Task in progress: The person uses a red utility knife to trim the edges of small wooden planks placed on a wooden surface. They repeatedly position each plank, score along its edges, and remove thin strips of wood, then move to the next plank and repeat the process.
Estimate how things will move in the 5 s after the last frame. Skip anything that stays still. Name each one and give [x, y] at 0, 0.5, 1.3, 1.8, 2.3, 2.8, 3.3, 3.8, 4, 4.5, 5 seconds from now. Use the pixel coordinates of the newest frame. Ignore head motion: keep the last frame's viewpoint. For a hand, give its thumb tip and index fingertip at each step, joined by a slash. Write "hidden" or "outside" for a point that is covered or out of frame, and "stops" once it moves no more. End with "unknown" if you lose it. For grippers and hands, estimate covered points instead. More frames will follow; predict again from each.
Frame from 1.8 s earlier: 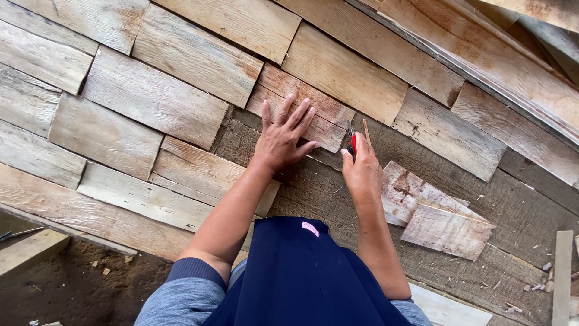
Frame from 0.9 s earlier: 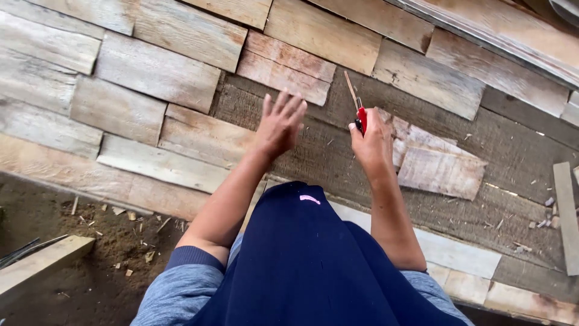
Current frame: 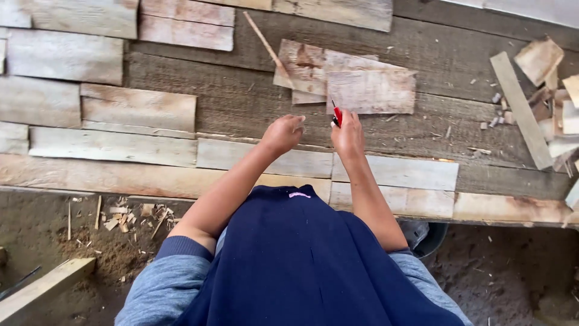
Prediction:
red utility knife: [337, 116] [388, 105] [348, 107] [387, 107] [295, 86] [292, 79] [386, 88] [367, 97] [351, 93] [292, 82] [289, 85]
short whitish wooden plank: [371, 91] [373, 93] [277, 80] [328, 120] stops
long stained wooden plank: [330, 65] [330, 65] [330, 65] [330, 65] [344, 76] [352, 67] [319, 46] [280, 84] [254, 65] [207, 62] [200, 69]
left hand: [302, 130]/[303, 120] [328, 105]/[325, 98] [207, 70]/[222, 65] [293, 97]/[292, 96] [276, 83]/[277, 80] [287, 70]/[283, 71] [241, 70]/[241, 65] [203, 82]/[198, 80] [156, 70]/[166, 53] [170, 90]/[150, 66] [190, 88]/[179, 67]
right hand: [333, 124]/[338, 117] [380, 104]/[387, 99] [333, 97]/[341, 86] [379, 114]/[386, 110] [286, 91]/[294, 81] [291, 83]/[295, 78] [371, 91]/[377, 84] [360, 82]/[368, 84] [337, 85]/[344, 81] [275, 75]/[281, 72] [273, 79]/[279, 76]

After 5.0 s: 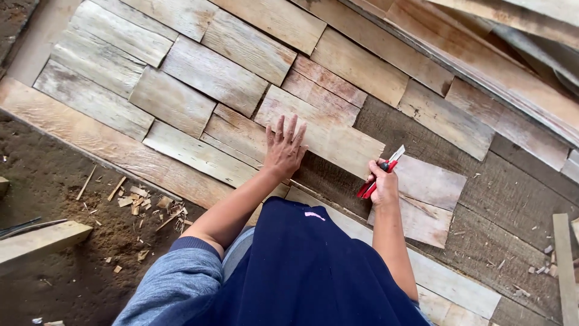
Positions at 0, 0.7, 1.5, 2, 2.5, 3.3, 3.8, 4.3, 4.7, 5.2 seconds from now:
red utility knife: [382, 172] [378, 171] [378, 171] [380, 169] [380, 165] [395, 188] [404, 211] [446, 197] [468, 206] [438, 171]
short whitish wooden plank: [416, 220] [416, 220] [416, 220] [416, 220] [416, 220] [416, 220] [399, 215] stops
pale pinkish wooden plank: [429, 183] [429, 183] [429, 183] [429, 183] [429, 183] [429, 183] [429, 183] [420, 181] [441, 172] [407, 137]
left hand: [307, 146]/[305, 125] [305, 141]/[302, 121] [305, 143]/[302, 122] [305, 139]/[303, 120] [324, 137]/[322, 113] [340, 180]/[348, 162] [366, 192]/[369, 177] [376, 186]/[369, 170] [388, 171]/[388, 156] [360, 149]/[352, 127]
right hand: [370, 161]/[375, 160] [365, 161]/[370, 161] [366, 163]/[372, 161] [367, 163]/[373, 162] [367, 163]/[376, 160] [390, 190]/[394, 188] [406, 215]/[403, 210] [437, 198]/[444, 195] [454, 197]/[459, 195] [426, 164]/[431, 162]

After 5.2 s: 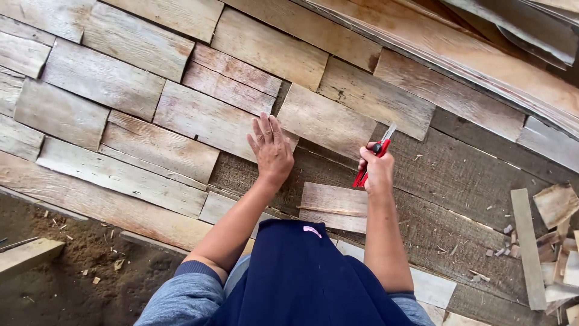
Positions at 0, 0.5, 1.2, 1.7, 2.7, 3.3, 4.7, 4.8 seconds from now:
red utility knife: [375, 156] [371, 150] [370, 145] [370, 145] [361, 139] [369, 145] stops
left hand: [287, 140]/[273, 117] [267, 129]/[264, 103] [282, 126]/[277, 107] [281, 126]/[277, 109] [315, 117]/[306, 93] stops
right hand: [362, 148]/[368, 146] [358, 145]/[364, 142] [356, 143]/[365, 137] [358, 144]/[366, 135] [353, 144]/[363, 130] [359, 151]/[372, 140] stops

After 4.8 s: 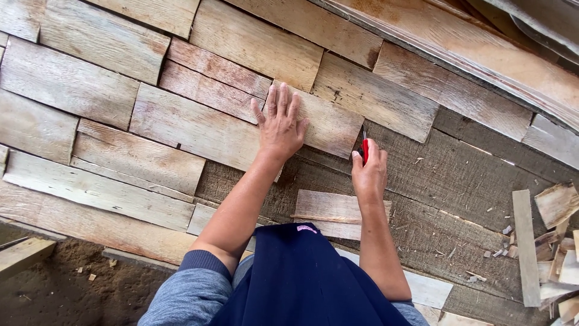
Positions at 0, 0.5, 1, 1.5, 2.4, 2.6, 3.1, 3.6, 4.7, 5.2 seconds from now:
red utility knife: [365, 149] [359, 153] [363, 133] [361, 123] [419, 158] [383, 156] [384, 149] [369, 144] [371, 139] [366, 138]
pale pinkish wooden plank: [318, 120] [317, 121] [313, 119] [313, 120] [301, 114] [305, 125] [327, 123] [313, 125] [307, 122] [309, 120]
left hand: [307, 120]/[295, 94] [309, 121]/[303, 97] [282, 122]/[275, 95] [285, 132]/[267, 98] [302, 132]/[308, 124] [289, 129]/[288, 125] [286, 129]/[274, 119] [256, 131]/[259, 127] [253, 123]/[252, 119] [309, 147]/[306, 119]
right hand: [354, 155]/[367, 141] [349, 158]/[360, 143] [346, 140]/[366, 118] [349, 135]/[363, 116] [383, 149]/[412, 132] [364, 154]/[375, 140] [368, 144]/[382, 133] [356, 139]/[368, 127] [358, 138]/[367, 125] [348, 146]/[361, 130]

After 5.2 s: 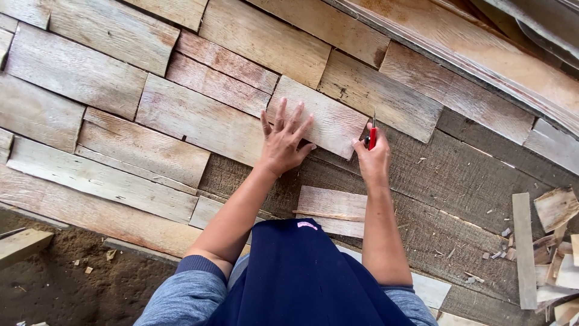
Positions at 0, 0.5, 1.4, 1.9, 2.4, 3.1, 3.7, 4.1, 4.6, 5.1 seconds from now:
red utility knife: [372, 138] [371, 137] [316, 116] [289, 96] [291, 95] [285, 110] [299, 113] [359, 131] [369, 138] [365, 137]
left hand: [315, 145]/[312, 117] [315, 144]/[313, 116] [267, 114]/[254, 90] [270, 98]/[260, 76] [273, 98]/[264, 77] [262, 102]/[261, 78] [262, 101]/[261, 79] [269, 105]/[270, 80] stops
right hand: [353, 145]/[367, 129] [353, 143]/[366, 127] [315, 124]/[315, 107] [298, 106]/[292, 92] [302, 106]/[295, 91] [295, 119]/[288, 106] [302, 123]/[297, 104] [350, 140]/[359, 125] [355, 149]/[368, 134] [351, 147]/[367, 127]

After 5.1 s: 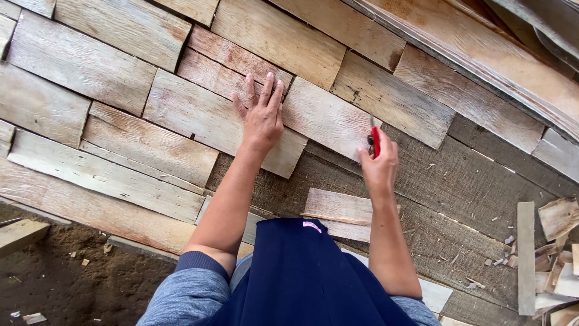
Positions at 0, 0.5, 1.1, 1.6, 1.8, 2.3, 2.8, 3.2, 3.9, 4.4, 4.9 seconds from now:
red utility knife: [375, 141] [333, 143] [333, 146] [372, 142] [370, 141] [375, 142] [349, 153] [299, 152] [284, 108] stops
left hand: [280, 106]/[281, 84] [273, 107]/[281, 84] [273, 109]/[281, 85] [280, 106]/[281, 82] [281, 106]/[281, 82] [276, 106]/[279, 83] [256, 114]/[269, 77] [256, 111]/[261, 84] [275, 92]/[286, 71] stops
right hand: [359, 150]/[377, 131] [340, 156]/[338, 129] [340, 156]/[336, 134] [359, 149]/[382, 132] [355, 149]/[375, 133] [363, 147]/[382, 130] [343, 154]/[342, 149] [293, 153]/[298, 144] [280, 130]/[295, 99] [280, 125]/[294, 95] [278, 126]/[290, 98]

